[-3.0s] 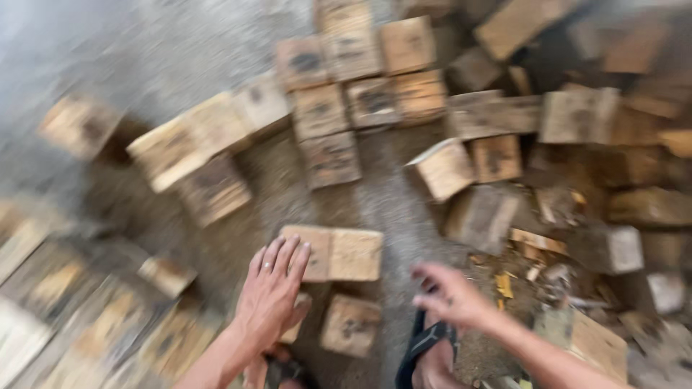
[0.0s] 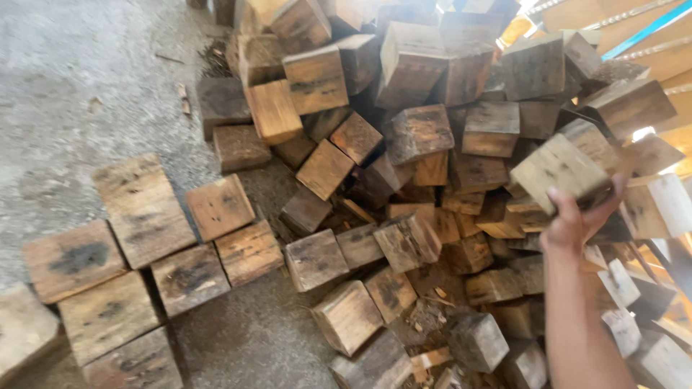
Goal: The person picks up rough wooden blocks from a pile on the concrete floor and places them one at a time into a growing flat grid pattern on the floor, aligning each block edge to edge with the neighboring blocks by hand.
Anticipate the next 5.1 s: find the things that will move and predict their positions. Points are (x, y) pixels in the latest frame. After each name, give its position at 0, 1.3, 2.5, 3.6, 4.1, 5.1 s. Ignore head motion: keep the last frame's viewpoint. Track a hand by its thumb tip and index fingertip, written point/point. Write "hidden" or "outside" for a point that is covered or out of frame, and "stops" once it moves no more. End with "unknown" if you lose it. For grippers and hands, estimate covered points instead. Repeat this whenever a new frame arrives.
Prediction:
tan wooden block with small nail holes: (559, 173) outside (207, 323) (283, 315) stops
left hand: outside/(220, 360) outside stops
right hand: (548, 193)/(610, 168) outside/(296, 375) (237, 349)/(211, 305) (301, 388)/(300, 359) (297, 344)/(285, 296) (295, 343)/(277, 289)

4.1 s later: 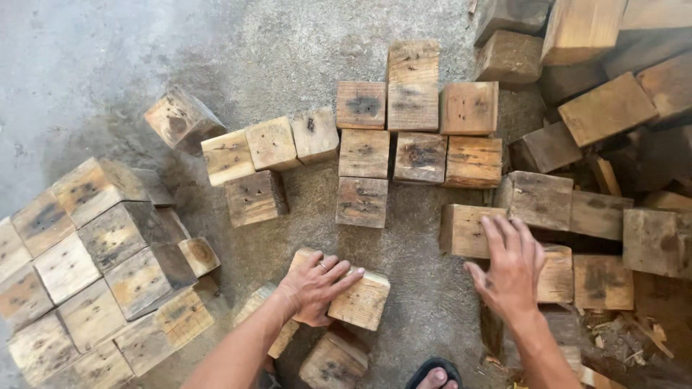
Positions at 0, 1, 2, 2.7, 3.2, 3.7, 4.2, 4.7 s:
orange-grained wooden block: (668, 84) (668, 84) (678, 104) (537, 274) (413, 318) (415, 316) (415, 314) (427, 328)
pale weathered wooden block: (265, 319) (265, 319) (265, 319) (265, 319) (265, 319) (265, 319) (265, 319) (255, 342)
left hand: (327, 323)/(358, 268) (330, 296)/(356, 269) (349, 270)/(369, 264) (324, 320)/(357, 270) (327, 327)/(361, 271) (328, 325)/(362, 270) (277, 309)/(289, 275) (230, 365)/(256, 308)
right hand: (468, 266)/(484, 219) (465, 266)/(478, 210) (686, 117)/outside (550, 325)/(546, 282) (405, 347)/(437, 293) (406, 355)/(446, 292) (413, 343)/(436, 293) (429, 363)/(456, 311)

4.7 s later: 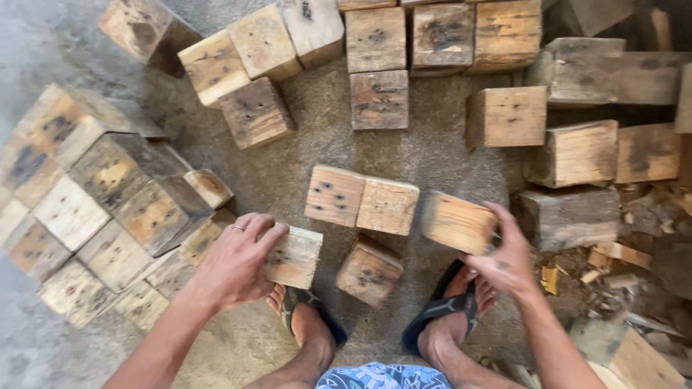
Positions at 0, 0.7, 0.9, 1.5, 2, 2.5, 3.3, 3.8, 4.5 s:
orange-grained wooden block: (458, 223) (393, 211) (394, 211) (372, 226) (279, 189) (292, 163) (290, 167) stops
pale weathered wooden block: (291, 256) (338, 200) (340, 200) (289, 226) (249, 237) (266, 210) (255, 211) stops
light yellow rough-sawn wooden block: (387, 206) (387, 206) (387, 206) (387, 206) (387, 206) (387, 206) (405, 217) stops
pinkish wooden block with dark nail holes: (334, 196) (334, 196) (334, 196) (334, 196) (334, 196) (334, 196) (359, 197) stops
left hand: (270, 281)/(285, 224) (317, 228)/(329, 170) (322, 233)/(334, 166) (343, 257)/(332, 197) (291, 229)/(241, 193) (309, 198)/(259, 168) (300, 205)/(252, 167) (291, 212)/(244, 175) (295, 205)/(246, 170)
right hand: (464, 254)/(488, 202) (402, 247)/(419, 184) (399, 245)/(420, 180) (402, 267)/(432, 188) (428, 249)/(443, 201) (433, 237)/(447, 199) (399, 247)/(430, 195) (399, 252)/(429, 197) (397, 254)/(427, 200)

